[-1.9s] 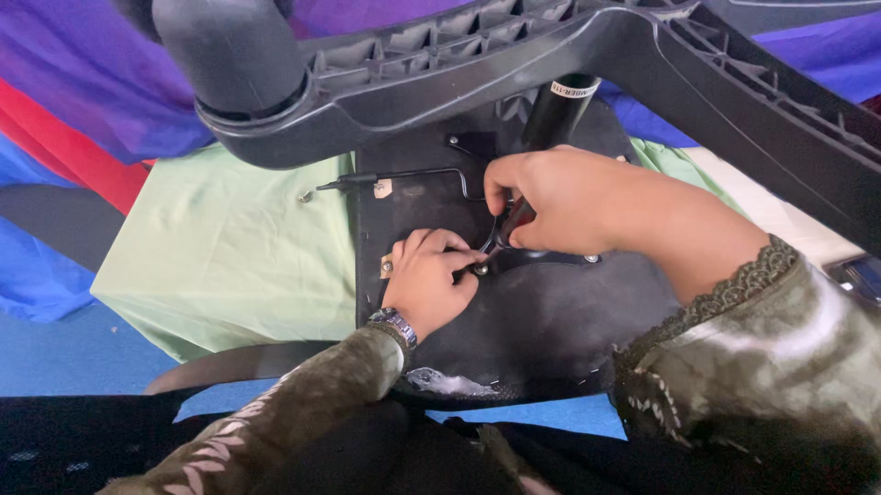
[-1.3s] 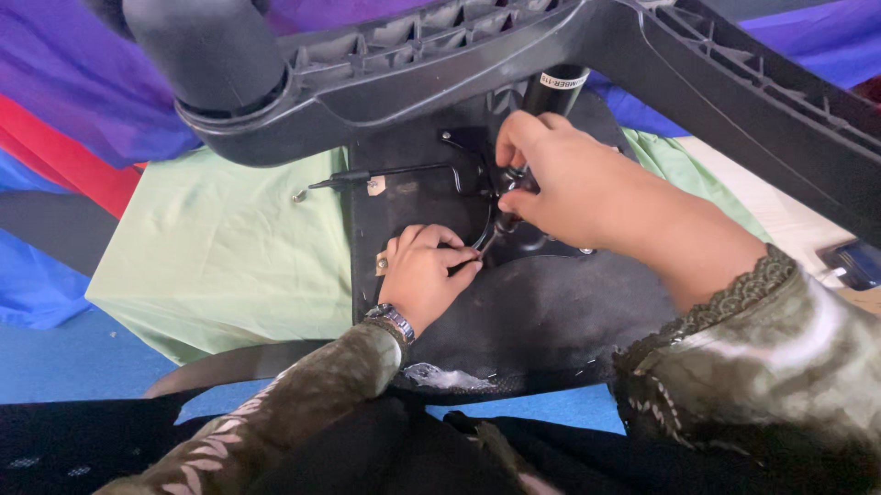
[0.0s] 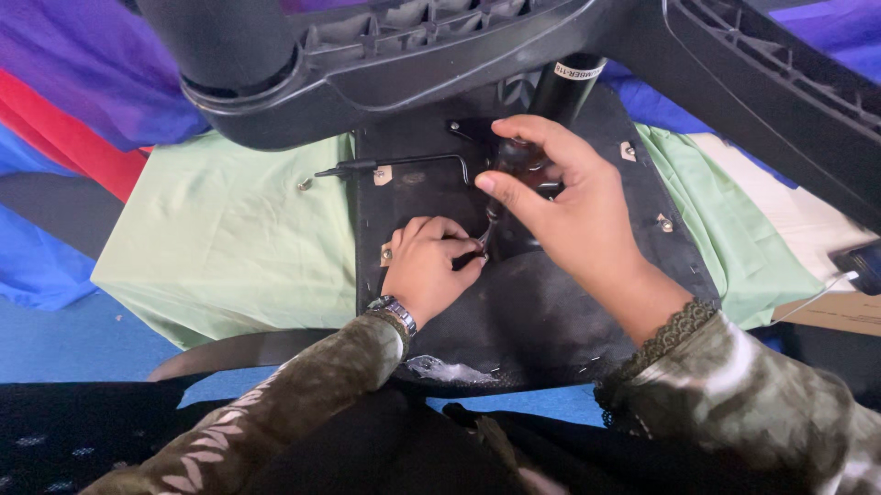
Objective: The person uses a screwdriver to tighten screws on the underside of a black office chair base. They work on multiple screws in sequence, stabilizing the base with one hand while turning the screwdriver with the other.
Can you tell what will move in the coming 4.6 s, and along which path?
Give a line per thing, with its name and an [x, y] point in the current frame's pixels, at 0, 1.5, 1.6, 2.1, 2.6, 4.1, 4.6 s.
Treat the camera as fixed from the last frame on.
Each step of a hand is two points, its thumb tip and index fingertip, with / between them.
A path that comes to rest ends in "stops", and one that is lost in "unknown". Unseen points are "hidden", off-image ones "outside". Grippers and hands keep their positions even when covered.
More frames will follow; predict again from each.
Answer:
screwdriver with dark red handle: [501, 197] [520, 198] [524, 196] [524, 191] [526, 192] [511, 198] [512, 194]
right hand: [488, 182]/[498, 130] [520, 167]/[537, 131] [525, 158]/[539, 130] [538, 168]/[542, 123] [542, 165]/[540, 124] [527, 173]/[510, 141] [518, 158]/[522, 132]

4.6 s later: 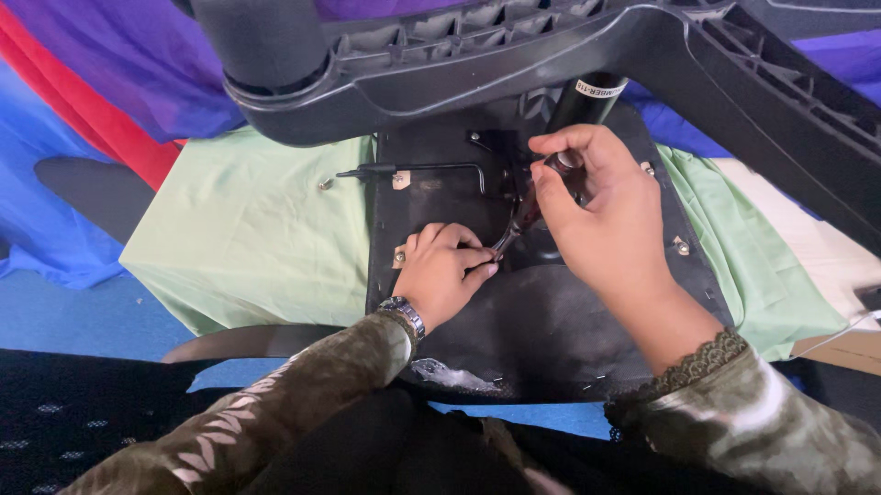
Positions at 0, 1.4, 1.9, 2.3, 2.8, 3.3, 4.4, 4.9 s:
screwdriver with dark red handle: [530, 205] [525, 216] [541, 201] [533, 216] [530, 215] [517, 217] [520, 220] [531, 219]
right hand: [538, 171]/[544, 146] [536, 187]/[526, 167] [550, 174]/[570, 123] [551, 196]/[539, 166] [534, 187]/[538, 159] [527, 189]/[532, 152] [520, 199]/[530, 175] [547, 201]/[552, 162]

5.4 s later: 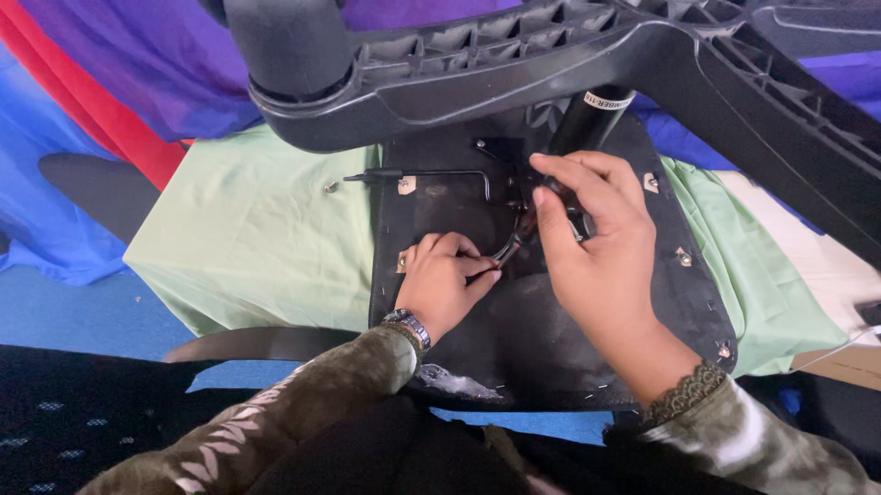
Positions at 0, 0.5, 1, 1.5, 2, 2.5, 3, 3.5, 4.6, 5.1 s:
screwdriver with dark red handle: [529, 220] [532, 221] [547, 215] [530, 220] [529, 219] [553, 212] [542, 214] [529, 216] [524, 220] [541, 218]
right hand: [540, 194]/[539, 159] [555, 199]/[545, 167] [565, 186]/[579, 148] [538, 194]/[545, 163] [544, 204]/[546, 163] [573, 196]/[587, 143] [562, 193]/[565, 152] [541, 191]/[547, 157] [530, 195]/[539, 161] [562, 195]/[562, 156]

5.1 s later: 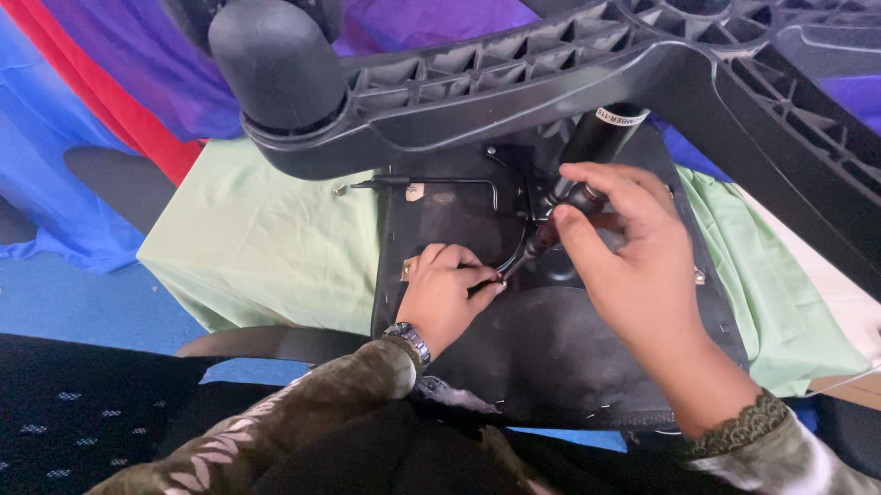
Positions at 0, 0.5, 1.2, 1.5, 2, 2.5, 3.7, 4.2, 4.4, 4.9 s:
right hand: [566, 214]/[567, 174] [554, 216]/[547, 177] [554, 218]/[553, 179] [562, 224]/[566, 181] [552, 223]/[548, 179] [538, 212]/[549, 173] [550, 221]/[548, 170] [542, 219]/[545, 180] [560, 219]/[561, 167] [555, 219]/[552, 168]

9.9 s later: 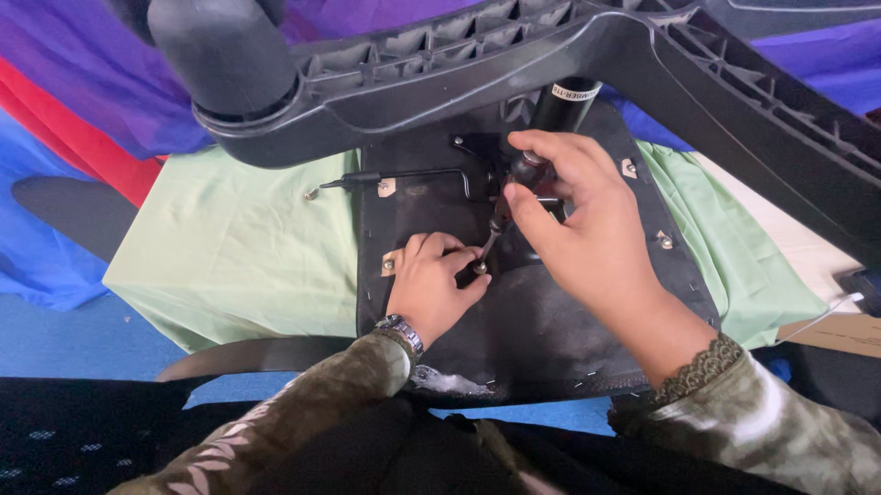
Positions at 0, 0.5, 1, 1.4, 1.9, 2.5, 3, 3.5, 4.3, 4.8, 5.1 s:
right hand: [512, 192]/[516, 136] [519, 192]/[516, 140] [527, 196]/[514, 132] [523, 195]/[506, 139] [514, 204]/[505, 142] [505, 202]/[495, 154] [514, 200]/[501, 151] [513, 199]/[499, 146] [518, 202]/[506, 142] [516, 200]/[501, 144] [516, 203]/[491, 150]

